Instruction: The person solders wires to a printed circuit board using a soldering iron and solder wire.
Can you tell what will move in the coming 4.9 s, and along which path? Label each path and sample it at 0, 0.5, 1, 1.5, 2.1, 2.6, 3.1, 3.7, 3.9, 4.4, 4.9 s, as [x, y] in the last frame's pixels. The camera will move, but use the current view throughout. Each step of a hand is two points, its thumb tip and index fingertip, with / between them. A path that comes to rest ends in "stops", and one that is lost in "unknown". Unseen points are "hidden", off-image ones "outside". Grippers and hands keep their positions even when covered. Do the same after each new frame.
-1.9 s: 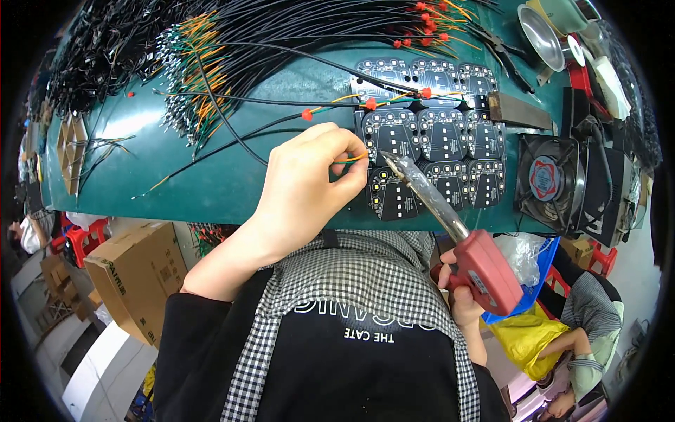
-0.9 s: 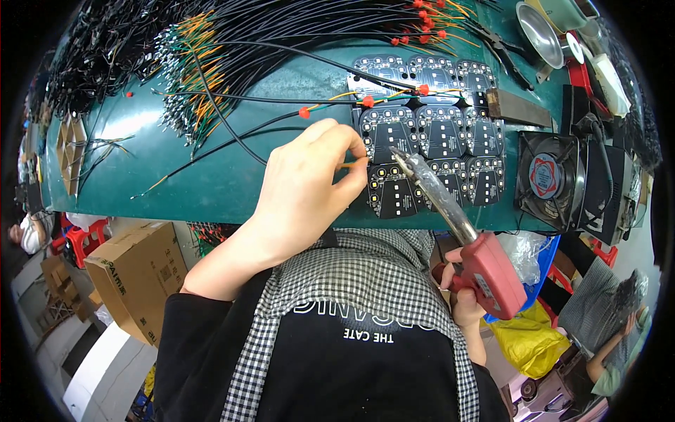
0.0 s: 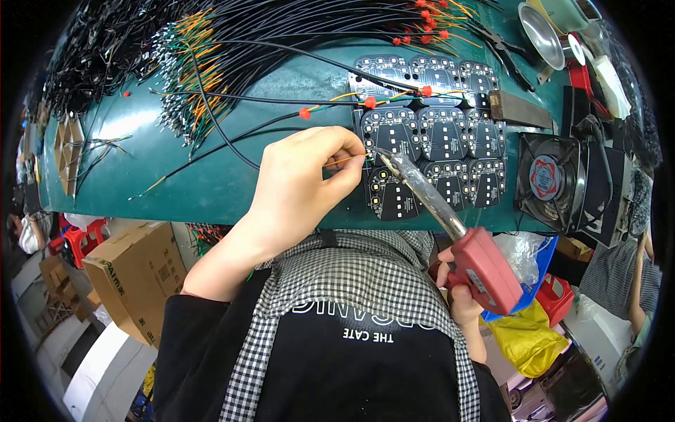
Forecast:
red soldering gun: [465, 241] [458, 241] [474, 239] [521, 234] [519, 236] [487, 244] [476, 247] [490, 240] [486, 240] [489, 241] [518, 232]
black cable with red grommet: [234, 149] [236, 151] [231, 145] [251, 157] stops
black cable with red grommet: hidden hidden hidden hidden [339, 70] [338, 80] [340, 81] [339, 77] [338, 78] [339, 77] [347, 97]
left hand: [355, 162]/[356, 152] [356, 161]/[352, 153] [355, 155]/[351, 145] [455, 6]/[455, 2] [398, 174]/[419, 157] [389, 180]/[412, 158] [393, 178]/[416, 157] [395, 155]/[409, 147] [394, 160]/[411, 151] [394, 159]/[409, 148] [436, 27]/[442, 16]
right hand: [450, 291]/[459, 233] [429, 277]/[448, 246] [463, 291]/[472, 230] [505, 288]/[510, 233] [502, 289]/[501, 237] [474, 294]/[483, 241] [452, 290]/[473, 248] [479, 290]/[483, 236] [468, 288]/[477, 237] [465, 291]/[480, 243] [506, 285]/[506, 235]

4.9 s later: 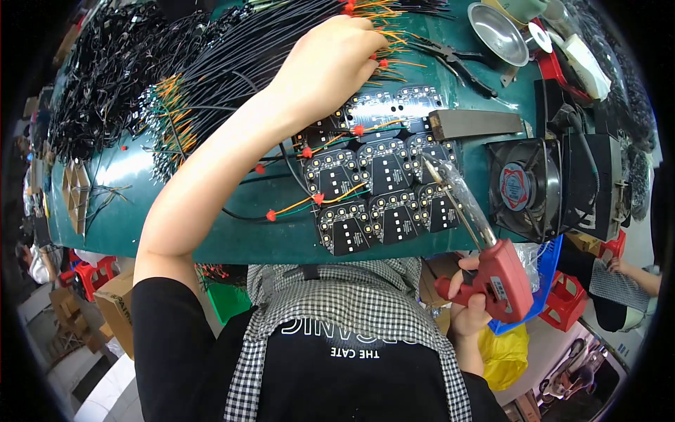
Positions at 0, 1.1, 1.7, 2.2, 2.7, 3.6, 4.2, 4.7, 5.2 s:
red soldering gun: [490, 247] [488, 258] [478, 256] [485, 258] [477, 260] [473, 260] [499, 254] [506, 267] [461, 276]
black cable with red grommet: hidden [271, 135] [271, 136] [272, 135] [273, 134] [273, 135] [312, 156] stops
left hand: [375, 58]/[381, 45] [383, 199]/[405, 177] [384, 194]/[406, 174] [385, 194]/[402, 173] [384, 197]/[408, 180] [384, 198]/[410, 179] [394, 164]/[407, 148] [383, 26]/[391, 19] [324, 248]/[338, 235]
right hand: [478, 302]/[480, 250] [476, 308]/[479, 259] [468, 302]/[471, 255] [469, 305]/[480, 255] [461, 307]/[474, 259] [460, 307]/[477, 255] [485, 306]/[490, 258] [489, 314]/[496, 267] [448, 321]/[455, 269]

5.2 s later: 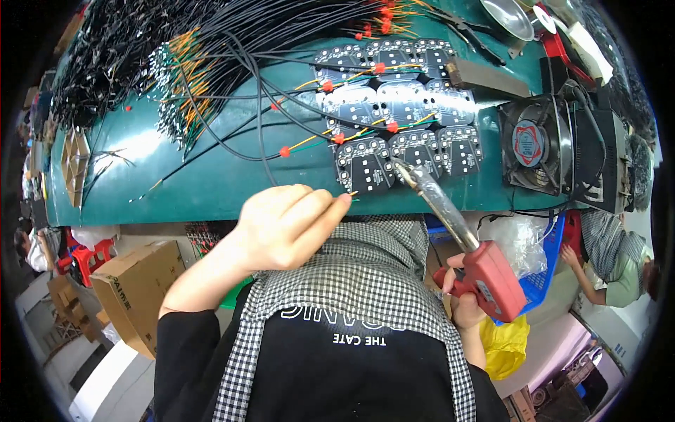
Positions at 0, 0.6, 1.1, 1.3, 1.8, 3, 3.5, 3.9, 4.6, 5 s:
red soldering gun: [475, 251] [449, 256] [442, 260] [450, 259] [447, 261] [473, 253] [489, 249] [506, 255] [511, 259] [493, 264]
black cable with red grommet: [260, 127] [261, 132] [260, 133] [261, 133] [262, 132] [243, 164] [193, 173] [203, 182] stops
left hand: [322, 212]/[339, 194] [320, 211]/[341, 188] [322, 213]/[342, 188] [323, 213]/[343, 188] [324, 211]/[341, 191] [251, 156]/[242, 138] [197, 174]/[196, 144] [394, 1]/outside outside [357, 190]/[357, 182]
right hand: [462, 301]/[466, 245] [431, 301]/[450, 257] [428, 306]/[450, 256] [432, 308]/[452, 260] [428, 303]/[447, 267] [469, 309]/[457, 262] [480, 305]/[478, 247] [493, 310]/[490, 259] [495, 316]/[496, 264] [483, 316]/[475, 265]

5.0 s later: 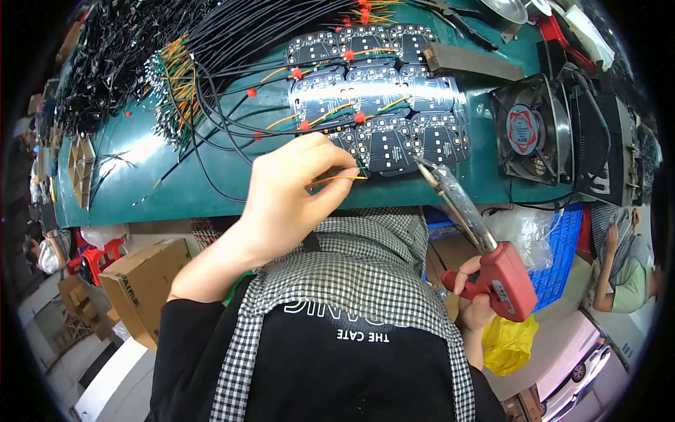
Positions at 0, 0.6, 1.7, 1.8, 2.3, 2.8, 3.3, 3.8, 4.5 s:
red soldering gun: [493, 251] [465, 250] [472, 247] [469, 247] [462, 249] [493, 238] [506, 229] [507, 237] [514, 240]
black cable with red grommet: [228, 132] [228, 134] [227, 131] [226, 132] [228, 132] [225, 132] [237, 151] stops
left hand: [348, 177]/[347, 169] [346, 175]/[350, 169] [345, 173]/[346, 164] [344, 168]/[349, 161] [346, 167]/[346, 163] [347, 165]/[347, 161] outside outside unknown
right hand: [482, 305]/[475, 254] [454, 302]/[457, 250] [463, 296]/[451, 256] [460, 296]/[451, 254] [442, 297]/[456, 249] [479, 296]/[469, 242] [494, 289]/[486, 236] [493, 294]/[494, 239] [497, 294]/[498, 242]

